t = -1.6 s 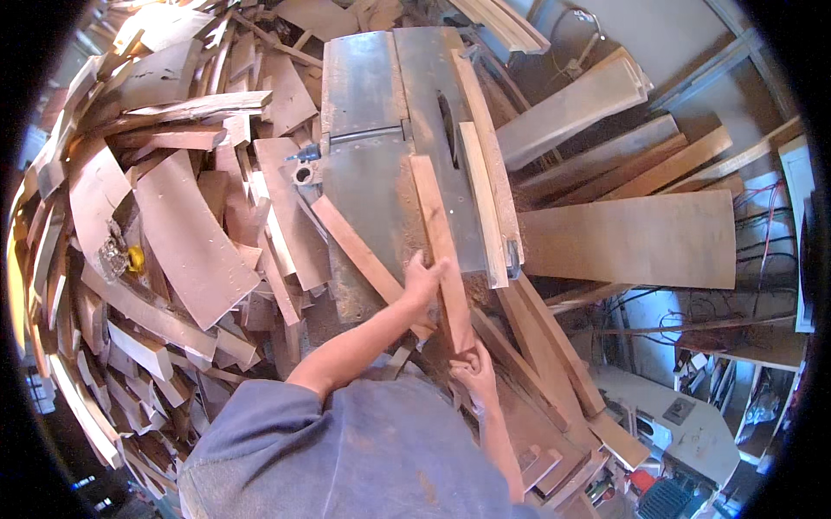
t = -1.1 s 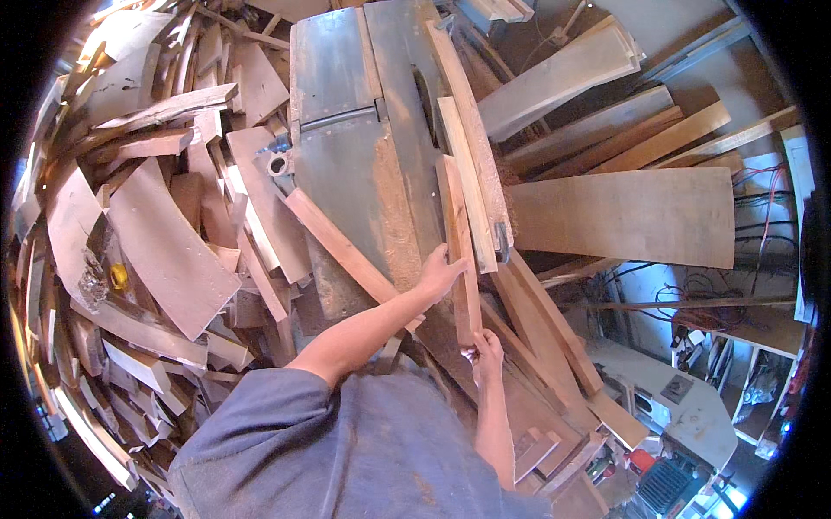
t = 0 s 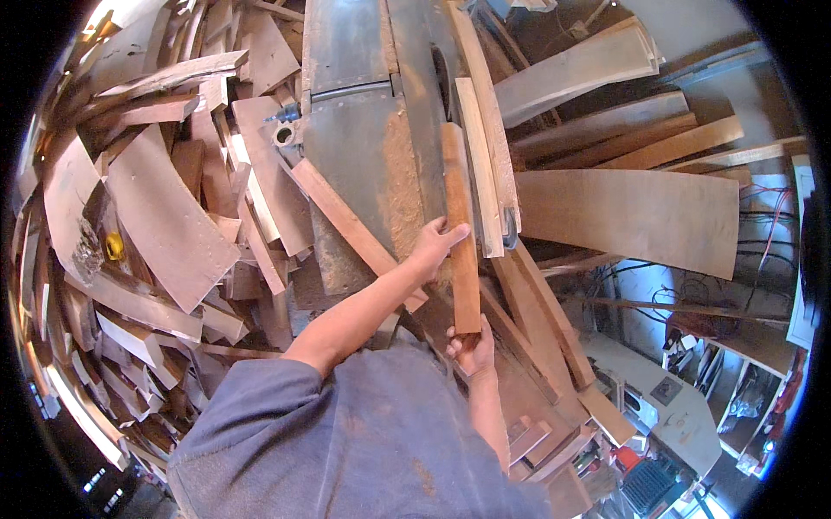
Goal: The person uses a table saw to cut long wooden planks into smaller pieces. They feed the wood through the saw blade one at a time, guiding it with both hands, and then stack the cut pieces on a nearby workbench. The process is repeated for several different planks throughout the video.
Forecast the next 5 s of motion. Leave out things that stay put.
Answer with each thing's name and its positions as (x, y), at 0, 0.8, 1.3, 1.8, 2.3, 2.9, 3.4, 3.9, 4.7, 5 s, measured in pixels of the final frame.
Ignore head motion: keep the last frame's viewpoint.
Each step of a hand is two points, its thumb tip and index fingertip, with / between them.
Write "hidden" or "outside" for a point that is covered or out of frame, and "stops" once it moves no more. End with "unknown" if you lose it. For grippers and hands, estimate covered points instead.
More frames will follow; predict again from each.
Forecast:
orange-brown wooden plank: (460, 227) (351, 229) (349, 217) (345, 239) (337, 231) (365, 205) (389, 218) (373, 233) (323, 248) (397, 231)
pale yellow wooden strip: (480, 166) (469, 231) (426, 236) (414, 222) (423, 226) stops
pale pink wooden strip: hidden hidden (531, 514) (531, 514) (531, 514) (488, 505) outside (607, 374) (482, 188) (482, 178)
left hand: (465, 225)/(460, 223) (347, 218)/(350, 216) (341, 200)/(355, 201) (348, 220)/(359, 222) (341, 203)/(352, 203) (372, 194)/(373, 165) (392, 213)/(400, 168) (373, 210)/(380, 205) (308, 228)/(320, 225) (396, 211)/(407, 215)
right hand: (484, 315)/(458, 317) (464, 310)/(463, 307) (431, 298)/(435, 298) (428, 288)/(431, 282) (498, 318)/(504, 317) (470, 500)/(466, 511) (477, 506)/(469, 504) (528, 411)/(545, 416) (482, 252)/(518, 251) (480, 243)/(518, 248)

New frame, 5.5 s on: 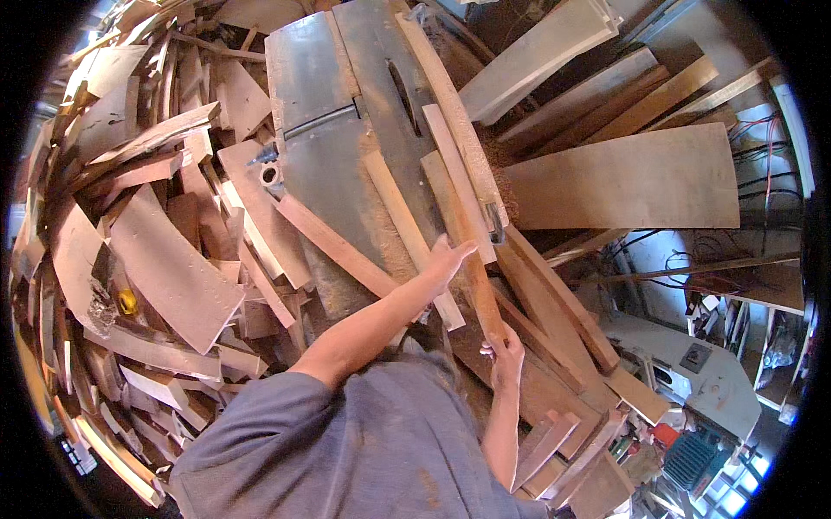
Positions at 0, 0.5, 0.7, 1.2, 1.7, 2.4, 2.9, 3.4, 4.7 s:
orange-brown wooden plank: (464, 247) (458, 217) (457, 210) (453, 200) (452, 190) (447, 176) (443, 165) (440, 157) (432, 135)
left hand: (469, 240)/(461, 236) (453, 207)/(439, 190) (450, 202)/(438, 186) (447, 190)/(432, 173) (446, 181)/(431, 166) (455, 203)/(439, 186) (451, 190)/(434, 173) (447, 178)/(430, 162) (440, 164)/(427, 149)
right hand: (493, 331)/(494, 321) (482, 299)/(475, 306) (481, 293)/(474, 310) (477, 280)/(470, 299) (476, 270)/(471, 288) (474, 255)/(469, 271) (471, 244)/(466, 256) (467, 231)/(462, 245) (460, 208)/(455, 224)

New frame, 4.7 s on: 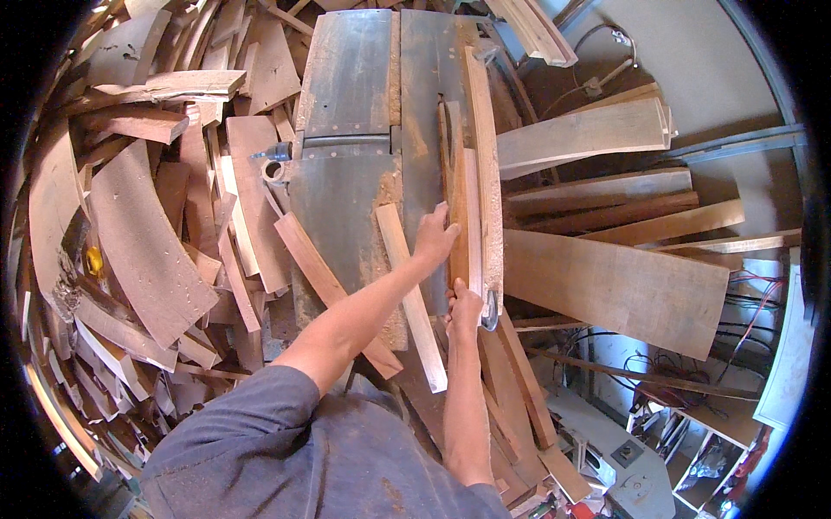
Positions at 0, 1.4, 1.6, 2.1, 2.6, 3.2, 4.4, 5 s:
orange-brown wooden plank: (457, 195) (456, 175) (455, 172) (455, 165) (455, 161) (456, 160) (454, 152) (454, 148)
left hand: (455, 227)/(446, 206) (455, 239)/(445, 217) (455, 236)/(445, 213) (453, 229)/(446, 207) (453, 225)/(446, 203) (455, 225)/(447, 203) (454, 218)/(447, 197) (339, 264)/(338, 252)
right hand: (460, 278)/(450, 294) (459, 256)/(449, 268) (458, 252)/(449, 266) (458, 246)/(448, 258) (458, 243)/(447, 256) (469, 255)/(468, 232) (470, 245)/(467, 220) (471, 236)/(467, 213)

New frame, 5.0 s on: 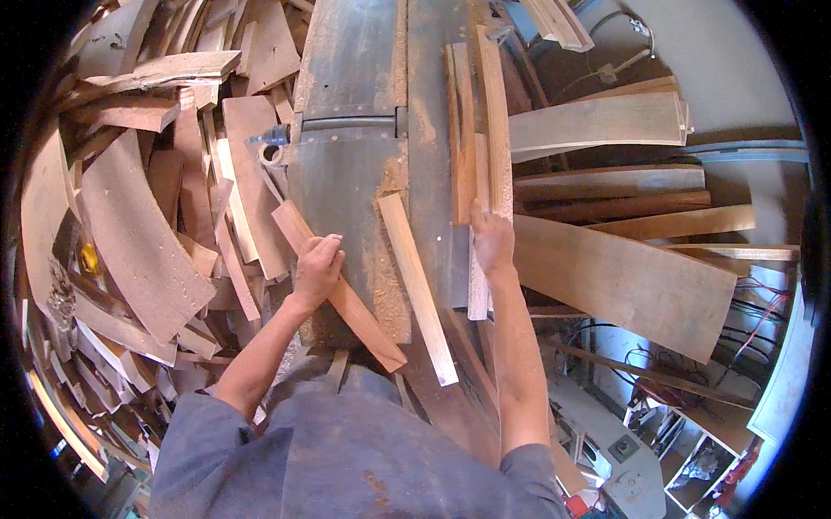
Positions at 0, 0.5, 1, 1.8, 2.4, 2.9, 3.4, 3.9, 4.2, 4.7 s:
orange-brown wooden plank: (464, 132) (465, 128) (465, 122) (463, 113) (463, 107) (466, 103) (464, 97) (462, 90) (464, 82) (458, 31)
thin tapered wood offcut: hidden hidden hidden (452, 113) (452, 110) (453, 103) (452, 98) (450, 91) stops
left hand: (341, 254)/(340, 241) (344, 251)/(345, 246) (345, 252)/(344, 246) (345, 252)/(344, 249) (343, 253)/(343, 248) (343, 254)/(344, 249) (343, 256)/(344, 250) (344, 256)/(343, 250) (343, 256)/(343, 250) (345, 264)/(346, 260)
right hand: (480, 225)/(476, 201) (482, 218)/(477, 195) (485, 211)/(479, 188) (481, 200)/(477, 178) (479, 191)/(479, 171) (480, 186)/(478, 165) (479, 175)/(476, 157) (477, 167)/(476, 147) (478, 157)/(474, 140) (480, 86)/(480, 77)

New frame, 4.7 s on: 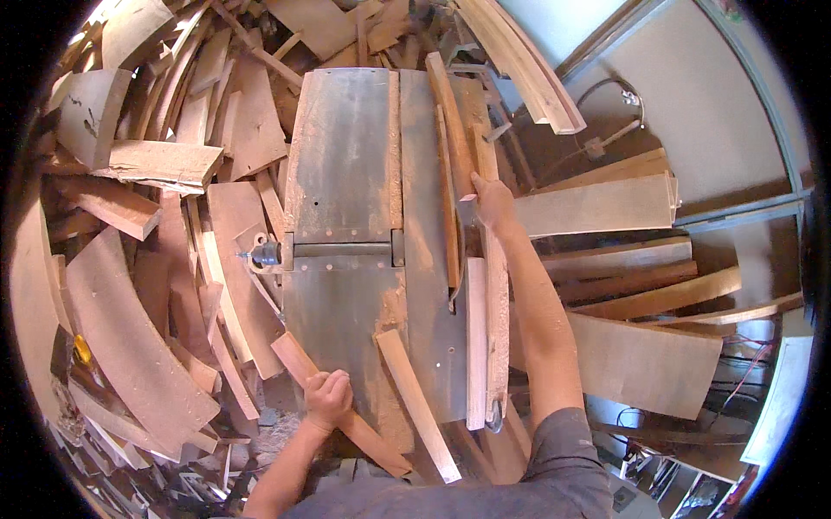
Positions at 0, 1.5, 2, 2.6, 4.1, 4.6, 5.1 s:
orange-brown wooden plank: (453, 127) (448, 426) (441, 314) (414, 419) (370, 414) (374, 405) (407, 451)
reddish-brown wooden plank: (338, 407) (338, 407) (338, 407) (344, 395) (357, 417) (360, 406) (387, 449)
thin tapered wood offcut: (448, 197) (448, 197) (457, 107) hidden hidden hidden hidden
left hand: (346, 384)/(347, 381) (345, 387)/(341, 376) (326, 425)/(316, 407) (364, 396)/(323, 378) (370, 406)/(370, 394) (385, 408)/(373, 395) (363, 421)/(349, 398)
right hand: (475, 191)/(475, 179) (465, 488)/(454, 476) (443, 365)/(438, 369) (432, 479)/(430, 470) (387, 482)/(397, 449) (373, 465)/(403, 437) (428, 494)/(402, 475)

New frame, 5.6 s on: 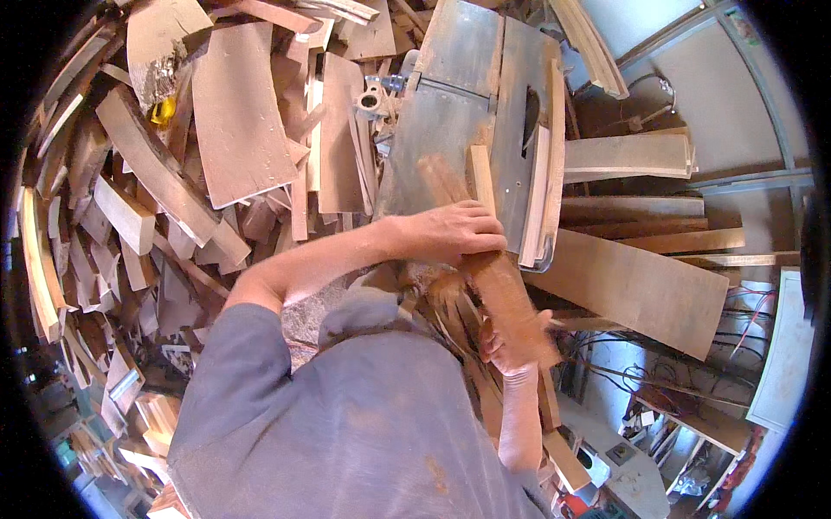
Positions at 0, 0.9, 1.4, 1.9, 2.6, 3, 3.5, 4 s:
orange-brown wooden plank: (500, 263) (436, 159) (439, 152) (452, 106) (467, 62) (459, 87) (438, 166) (453, 109)
reddish-brown wooden plank: (484, 269) (424, 157) (428, 147) (443, 102) (458, 61) (450, 86) (427, 165) (443, 109)
left hand: (475, 263)/(500, 246) (438, 169)/(432, 149) (451, 153)/(446, 136) (460, 105)/(456, 89) (478, 44)/(475, 33) (469, 86)/(465, 70) (449, 165)/(444, 146) (464, 108)/(460, 92)
right hand: (536, 312)/(502, 302) (408, 225)/(446, 207) (412, 208)/(436, 185) (437, 149)/(451, 132) (457, 79)/(471, 65) (440, 127)/(459, 107) (417, 227)/(437, 201) (434, 153)/(451, 134)

